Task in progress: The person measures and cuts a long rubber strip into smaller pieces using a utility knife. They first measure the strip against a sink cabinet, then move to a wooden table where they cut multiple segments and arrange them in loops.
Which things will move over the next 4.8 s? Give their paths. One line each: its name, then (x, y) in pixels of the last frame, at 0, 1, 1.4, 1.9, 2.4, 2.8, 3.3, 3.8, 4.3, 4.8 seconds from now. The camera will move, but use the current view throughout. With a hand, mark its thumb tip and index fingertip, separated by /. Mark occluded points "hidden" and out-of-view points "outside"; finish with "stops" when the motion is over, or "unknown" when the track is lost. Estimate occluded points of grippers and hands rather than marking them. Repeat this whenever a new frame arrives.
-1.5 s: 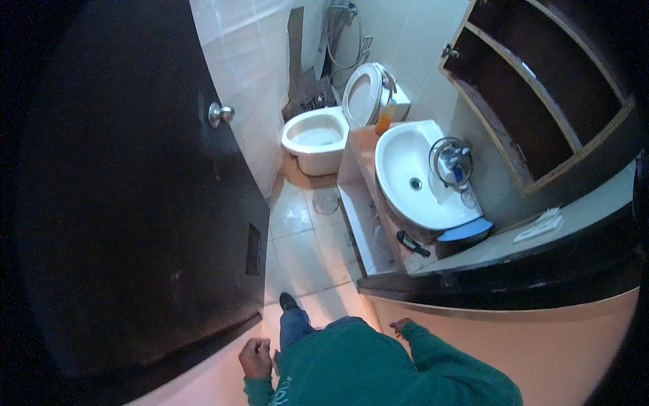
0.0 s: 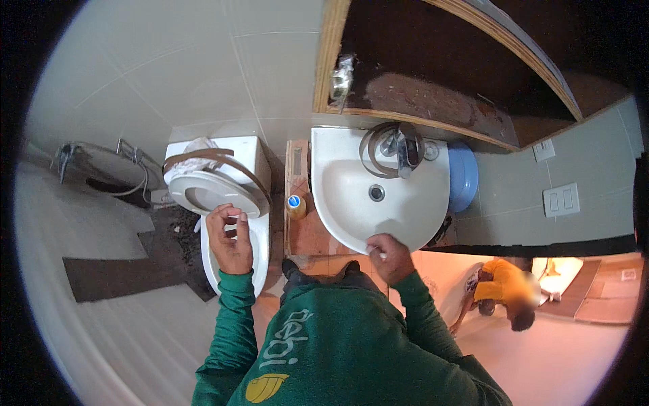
coiled brown edging strip: (390, 150) (381, 147) (398, 142) (411, 208) (419, 238) (409, 286) (385, 287) (462, 295) (513, 316) (560, 330)
left hand: (242, 215)/(237, 211) (333, 269)/(329, 272) (323, 280)/(323, 279) (370, 268)/(366, 260) (374, 247)/(376, 242) (399, 340)/(376, 312) (287, 318)/(302, 286) (361, 294)/(336, 256) (288, 270)/(292, 217) (395, 277)/(363, 250)
right hand: (370, 247)/(370, 241) (401, 144)/(408, 129) (417, 126)/(417, 115) (415, 186)/(410, 176) (441, 230)/(431, 227) (404, 288)/(395, 278) (399, 311)/(388, 298) (453, 289)/(429, 283) (503, 311)/(498, 302) (544, 324)/(555, 304)

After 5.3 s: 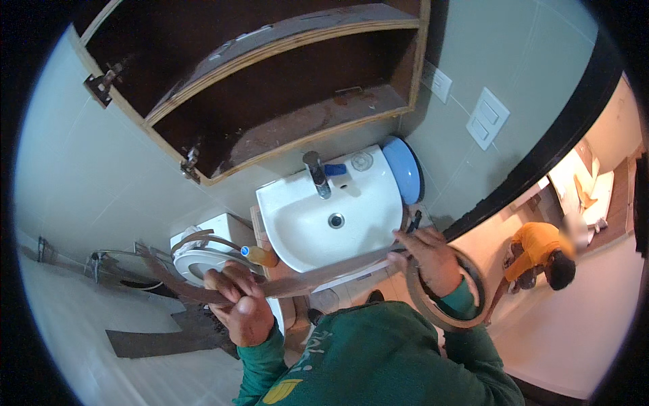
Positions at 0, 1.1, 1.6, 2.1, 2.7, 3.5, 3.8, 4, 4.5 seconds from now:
coiled brown edging strip: (446, 287) (280, 304) (208, 323) (217, 306) (219, 306) (239, 297) (241, 300) (238, 302) (251, 287)
left hand: (253, 297)/(233, 294) (144, 364)/(175, 298) (196, 334)/(182, 329) (204, 324)/(189, 309) (206, 316)/(195, 312) (231, 304)/(220, 298) (233, 307)/(222, 300) (227, 309)/(217, 305) (240, 293)/(228, 289)
right hand: (383, 264)/(385, 237) (280, 360)/(287, 352) (323, 341)/(302, 326) (396, 132)/(399, 116) (404, 166)/(406, 134) (390, 163)/(399, 128) (376, 151)/(387, 121) (408, 163)/(413, 131) (420, 276)/(432, 252)

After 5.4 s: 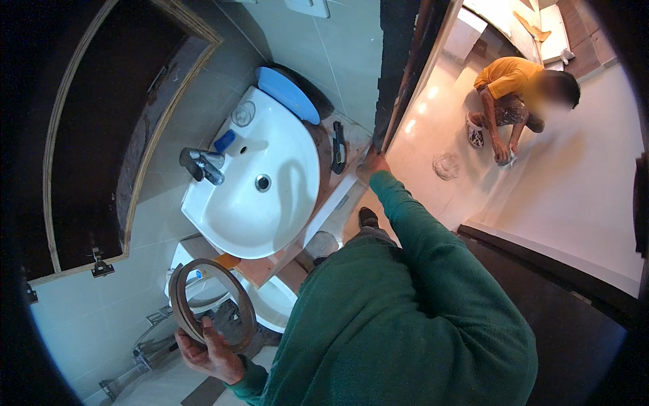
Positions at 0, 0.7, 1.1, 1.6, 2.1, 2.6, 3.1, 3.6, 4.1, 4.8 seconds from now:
coiled brown edging strip: (212, 307) (220, 297) (217, 298) (222, 282) (231, 302) (233, 308) (232, 293) (234, 289) (290, 251) (218, 315)
left hand: (202, 318)/(192, 318) (209, 307)/(199, 305) (212, 308)/(200, 307) (227, 293)/(212, 286) (239, 314)/(226, 305) (242, 317)/(229, 312) (232, 300)/(225, 301) (245, 303)/(238, 291) (296, 284)/(293, 279) (153, 346)/(158, 338)
right hand: (358, 167)/(376, 144) (371, 166)/(370, 162) (364, 146)/(359, 147) (372, 160)/(370, 143) (239, 71)/(248, 50) (220, 103)/(210, 75) (381, 183)/(382, 173) (375, 163)/(368, 154) (302, 244)/(254, 226) (420, 149)/(320, 128)

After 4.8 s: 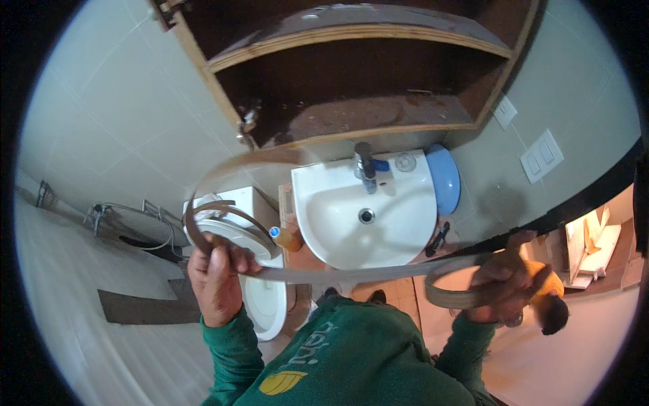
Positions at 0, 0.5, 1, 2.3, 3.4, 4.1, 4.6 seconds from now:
coiled brown edging strip: (456, 280) (424, 287) (375, 320) (404, 219) (386, 285) (457, 214) (457, 192)
left hand: (227, 255)/(231, 250) (150, 227)/(159, 213) (155, 195)/(167, 179) (217, 193)/(211, 184) (200, 192)/(195, 183) (225, 191)/(230, 185) (253, 177)/(249, 171)
right hand: (544, 262)/(532, 231) (469, 308)/(461, 290) (420, 339)/(396, 313) (467, 225)/(460, 215) (403, 301)/(407, 293) (455, 193)/(460, 198) (451, 168)/(461, 169)

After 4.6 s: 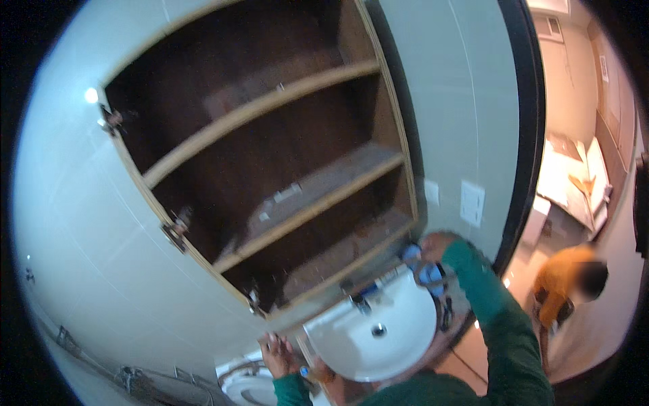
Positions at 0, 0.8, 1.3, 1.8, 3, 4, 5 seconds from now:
coiled brown edging strip: (431, 274) (420, 293) (423, 310) (401, 285) (433, 263) (430, 266) (439, 248)
left hand: (269, 336)/(264, 332) (255, 352)/(249, 348) (246, 358)/(242, 350) (246, 344)/(240, 338) (272, 334)/(274, 339) (273, 328)/(272, 332) (278, 321)/(279, 326)
right hand: (419, 259)/(428, 254) (419, 261)/(424, 259) (421, 299)/(425, 299) (428, 282)/(434, 277) (429, 240)/(436, 242) (440, 243)/(436, 243) (429, 211)/(435, 215)

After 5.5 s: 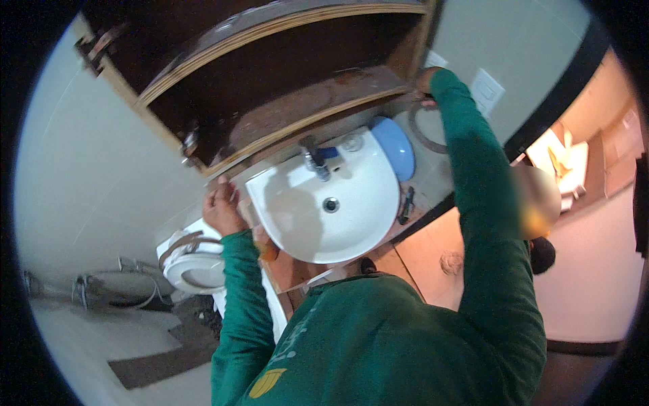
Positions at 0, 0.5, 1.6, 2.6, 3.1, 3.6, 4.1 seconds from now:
coiled brown edging strip: (426, 124) (428, 124) (302, 310) (429, 280) (377, 306) (323, 322) (338, 295)
black utility knife: (406, 205) (406, 205) (406, 205) (406, 205) (403, 205) (431, 241) (428, 245)
left hand: (222, 179)/(222, 186) (214, 175)/(212, 184) (127, 312)/(123, 308) (397, 283)/(393, 272) (335, 314)/(332, 317) (297, 330)/(305, 328) (303, 282)/(310, 284)
right hand: (421, 93)/(422, 99) (418, 92)/(421, 98) (328, 315)/(325, 310) (416, 268)/(410, 280) (397, 209)/(410, 205) (427, 238)/(424, 239) (439, 255)/(432, 264)

